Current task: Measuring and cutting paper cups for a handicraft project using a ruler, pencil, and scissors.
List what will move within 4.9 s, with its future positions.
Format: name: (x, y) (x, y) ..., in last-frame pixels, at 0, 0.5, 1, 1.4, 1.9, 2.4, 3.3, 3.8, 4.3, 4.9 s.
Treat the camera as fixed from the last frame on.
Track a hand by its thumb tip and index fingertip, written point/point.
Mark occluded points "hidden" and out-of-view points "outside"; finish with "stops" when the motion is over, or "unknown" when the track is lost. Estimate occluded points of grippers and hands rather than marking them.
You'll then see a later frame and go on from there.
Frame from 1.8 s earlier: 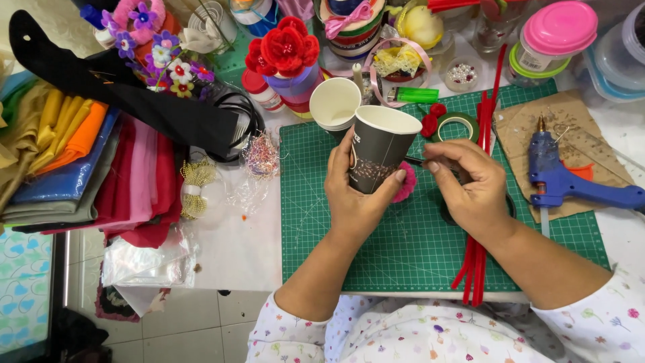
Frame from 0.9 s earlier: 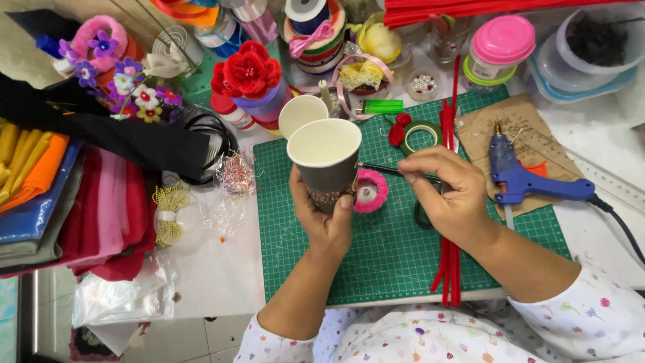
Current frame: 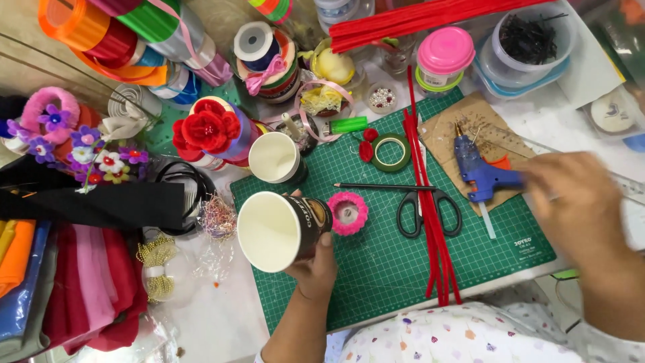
black paper cup with COFFEE print: (285, 230) (313, 200) (310, 196) (301, 201) (297, 202) (297, 201) (297, 199) (282, 197) (292, 183) (299, 189)
clear plastic ruler: (569, 164) (506, 186) (449, 205) (370, 241) (363, 239) (363, 241) (366, 241) (442, 201) (554, 142) hidden
left hand: (326, 234)/(262, 218) (334, 229)/(314, 185) (319, 222)/(314, 175) (304, 223)/(294, 178) (296, 225)/(286, 183) (294, 226)/(281, 182) (299, 223)/(284, 182) (278, 231)/(259, 183) (287, 221)/(263, 189) (312, 213)/(269, 195)

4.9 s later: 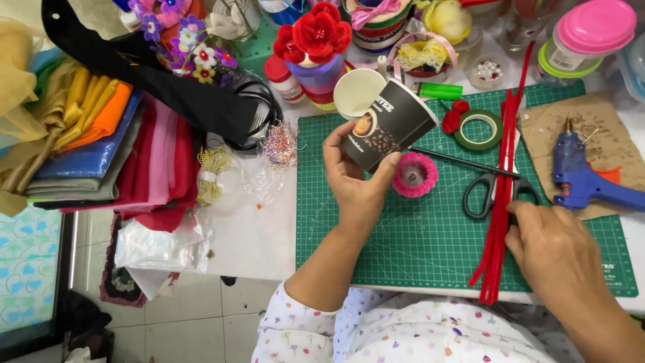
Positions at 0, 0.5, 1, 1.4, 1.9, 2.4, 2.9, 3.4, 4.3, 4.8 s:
black paper cup with COFFEE print: (389, 127) (402, 129) (392, 127) (390, 129) (388, 130) (388, 132) (385, 130) (489, 180) (468, 103) (509, 59)
black-handled scissors: (504, 177) (531, 165) (535, 167) (516, 174) (485, 173) (485, 176) (485, 175) (497, 124) (492, 182) (488, 164)
small bunch of red pipe cleaners: (502, 192) (524, 181) (523, 180) (515, 187) (514, 198) (514, 198) (519, 206) (517, 213) (507, 198) (505, 206)
left hand: (394, 155)/(354, 126) (407, 163)/(367, 138) (391, 160)/(358, 134) (389, 157)/(360, 138) (396, 159)/(353, 136) (402, 162)/(356, 136) (401, 158)/(356, 134) (456, 204)/(452, 166) (429, 120)/(445, 100) (454, 75)/(481, 61)
right hand: (514, 230)/(516, 209) (550, 204)/(536, 199) (556, 210)/(567, 203) (531, 225)/(539, 217) (489, 243)/(486, 230) (503, 236)/(513, 220) (541, 223)/(532, 205) (485, 240)/(490, 218) (512, 231)/(535, 256) (519, 212)/(538, 211)

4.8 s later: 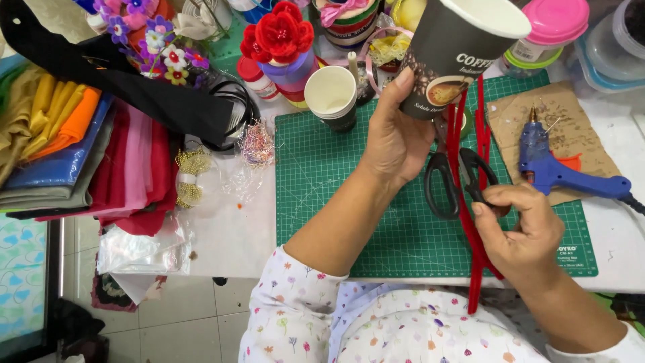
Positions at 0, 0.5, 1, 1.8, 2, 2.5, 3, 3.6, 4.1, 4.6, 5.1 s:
black paper cup with COFFEE print: (459, 55) (470, 41) (447, 41) (413, 42) (430, 40) (359, 76) (386, 108) (382, 122) (385, 121) (381, 127) (377, 127)
black-handled scissors: (451, 156) (476, 136) (455, 137) (426, 139) (439, 142) (478, 149) (463, 178) (454, 181) (450, 178) (443, 189) (438, 189)
small bunch of red pipe cleaners: (468, 197) (466, 178) (476, 171) (469, 185) stops
left hand: (408, 73)/(434, 58) (426, 41)/(463, 13) unknown
right hand: (480, 202)/(497, 200) (440, 201)/(446, 170) (455, 136)/(456, 130) (419, 170)/(441, 146) (427, 166)/(429, 149) (463, 190)/(461, 162) (459, 213)/(456, 197) (468, 220)/(458, 214) (454, 221)/(458, 213) (439, 225)/(457, 219) (436, 225)/(454, 221)

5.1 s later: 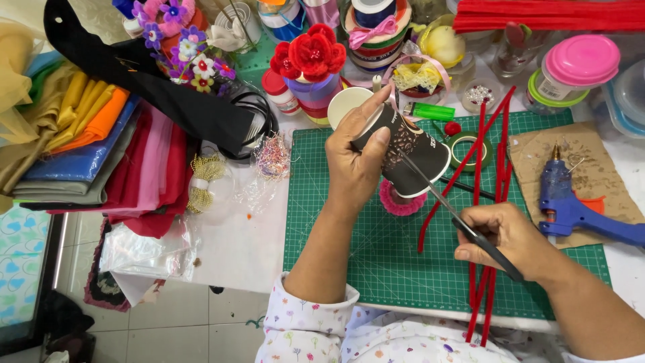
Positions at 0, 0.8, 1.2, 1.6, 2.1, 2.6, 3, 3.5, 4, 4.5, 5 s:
black paper cup with COFFEE print: (403, 150) (416, 152) (416, 156) (411, 156) (404, 128) (383, 111) (394, 92) outside (443, 12) stops
black-handled scissors: (456, 217) (457, 216) (457, 218) (455, 220) (472, 199) (471, 198) (476, 186) (496, 122) (482, 131) (482, 135) (477, 142)
left hand: (386, 127)/(388, 91) (394, 144)/(390, 101) (388, 155)/(386, 107) (376, 159)/(378, 107) (408, 141)/(365, 84) (386, 126)/(335, 79) (399, 111)/(341, 57) (421, 25)/outside (420, 33)/outside (422, 37)/(392, 5) (416, 38)/(388, 5)
right hand: (452, 253)/(470, 251) (457, 255)/(457, 252) (461, 261)/(456, 257) (475, 267)/(457, 262) (464, 239)/(471, 241) (466, 237)/(477, 238) (462, 222)/(502, 218) (463, 166)/(545, 170) (455, 164)/(514, 159) (453, 172)/(498, 167) (451, 176)/(483, 176)

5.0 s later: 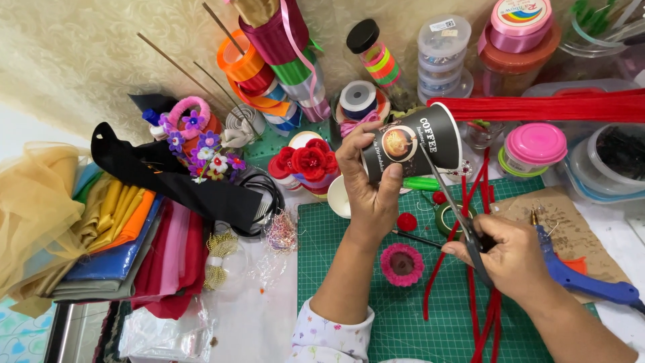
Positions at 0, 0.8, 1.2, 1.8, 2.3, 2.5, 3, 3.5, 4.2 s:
black paper cup with COFFEE print: (413, 145) (419, 153) (419, 153) (430, 151) (429, 149) (428, 149) (428, 149) (430, 150) (421, 144)
black-handled scissors: (462, 220) (465, 228) (463, 227) (466, 220) (464, 216) (463, 217) (463, 219) (464, 218) (476, 224)
left hand: (394, 165)/(369, 141) (402, 163)/(389, 140) (401, 163)/(388, 141) (417, 170)/(401, 143) (417, 167)/(400, 141) (415, 168)/(398, 143) (414, 171)/(396, 146) (414, 168)/(396, 144) (412, 168)/(388, 141)
right hand: (443, 252)/(472, 250) (450, 258)/(468, 260) (448, 259)/(469, 261) (458, 259)/(467, 261) (453, 254)/(466, 260) (453, 257)/(463, 261) (455, 260)/(461, 262) (460, 259)/(463, 263) (476, 262)/(483, 265)

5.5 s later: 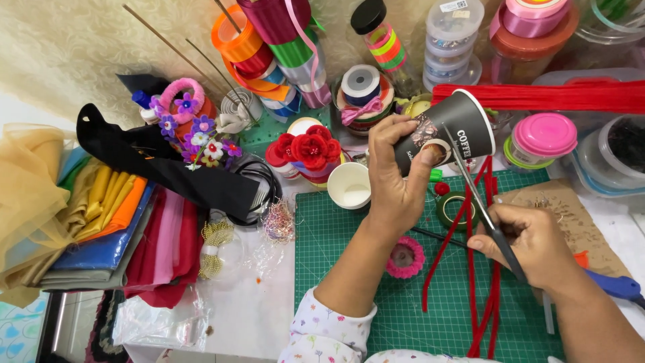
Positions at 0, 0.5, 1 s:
black-handled scissors: (484, 212) (472, 214) (471, 209)
left hand: (427, 152)/(412, 127) (411, 148)/(403, 136) (415, 148)/(406, 135)

